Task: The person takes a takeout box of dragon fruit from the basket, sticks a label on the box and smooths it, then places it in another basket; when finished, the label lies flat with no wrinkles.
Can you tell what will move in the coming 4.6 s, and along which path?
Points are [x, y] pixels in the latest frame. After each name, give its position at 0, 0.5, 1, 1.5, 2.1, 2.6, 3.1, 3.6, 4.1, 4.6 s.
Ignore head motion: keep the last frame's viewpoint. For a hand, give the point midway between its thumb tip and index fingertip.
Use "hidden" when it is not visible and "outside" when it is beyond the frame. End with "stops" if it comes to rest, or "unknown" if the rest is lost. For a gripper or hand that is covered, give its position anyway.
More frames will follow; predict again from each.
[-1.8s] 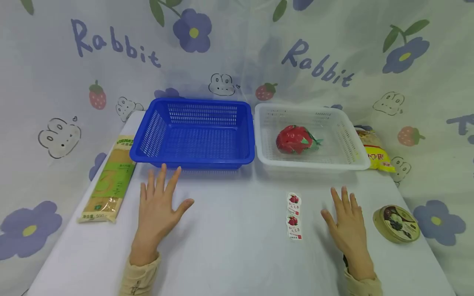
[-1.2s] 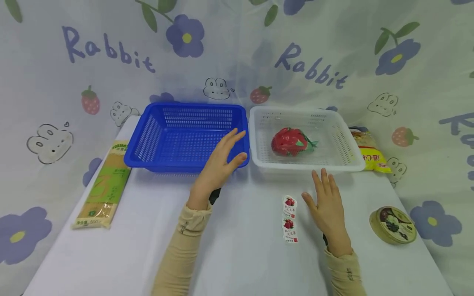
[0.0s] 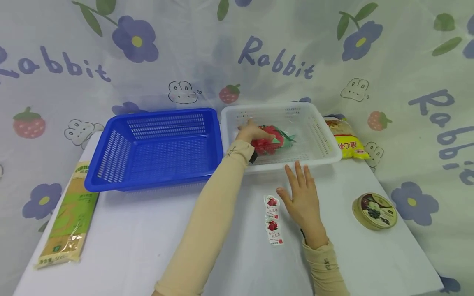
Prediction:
clear plastic box of dragon fruit: [276, 140] [284, 138] [284, 135] [287, 129] [286, 128] [281, 127] [266, 111] [245, 136] [208, 173] [196, 205]
left hand: [257, 126] [265, 135] [266, 135] [268, 125] [269, 123] [264, 119] [240, 113] [207, 145] [178, 205] [162, 210]

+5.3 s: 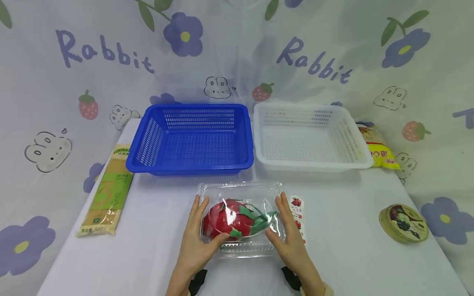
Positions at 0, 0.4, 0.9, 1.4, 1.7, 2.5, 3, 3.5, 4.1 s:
dragon fruit label sticker: [297, 206] [297, 206] [297, 206] [297, 206] [299, 204] [284, 195] [253, 211] [253, 207] [238, 206]
clear backing strip with a label: [299, 229] [299, 229] [299, 229] [299, 229] [291, 226] [269, 225] [244, 240] [243, 240] [235, 237]
left hand: [214, 217] [214, 218] [211, 219] [211, 219] [211, 219] [216, 219] [240, 231] [236, 228] [231, 227]
right hand: [267, 215] [276, 209] [305, 204] [299, 204] [299, 206] [280, 208] [252, 222] [248, 220] [241, 220]

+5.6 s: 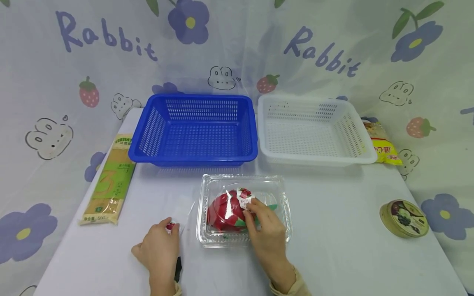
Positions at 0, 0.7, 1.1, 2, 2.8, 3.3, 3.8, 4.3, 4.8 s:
clear plastic box of dragon fruit: [243, 210] [243, 210] [243, 210] [243, 210] [243, 210] [243, 210] [243, 211] [243, 211] [225, 203]
dragon fruit label sticker: [245, 200] [246, 201] [246, 202] [248, 204] [246, 199] [246, 201] [246, 202] [246, 202] [229, 191]
clear backing strip with a label: [171, 227] [170, 227] [166, 236] stops
left hand: [167, 225] [166, 225] [235, 212] [237, 223] [240, 201] [234, 199] [206, 202] [206, 207] [195, 204]
right hand: [242, 210] [241, 213] [241, 211] [246, 225] [244, 204] [249, 205] [269, 206] [272, 210] [254, 206]

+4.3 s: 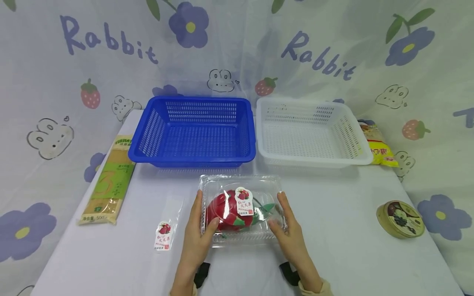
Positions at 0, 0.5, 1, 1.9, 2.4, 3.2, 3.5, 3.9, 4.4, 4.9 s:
clear plastic box of dragon fruit: [241, 210] [223, 201] [206, 164] [201, 125] [210, 122] [213, 123] [213, 123] [209, 127] [209, 130] [210, 134]
dragon fruit label sticker: [244, 201] [227, 190] [208, 149] [202, 108] [212, 104] [210, 111] [209, 111] [204, 116] [208, 121] [207, 125]
left hand: [204, 206] [193, 203] [178, 179] [167, 130] [182, 117] [189, 112] [187, 112] [182, 118] [179, 128] [178, 132]
right hand: [270, 209] [251, 205] [240, 162] [240, 131] [237, 158] [236, 163] stops

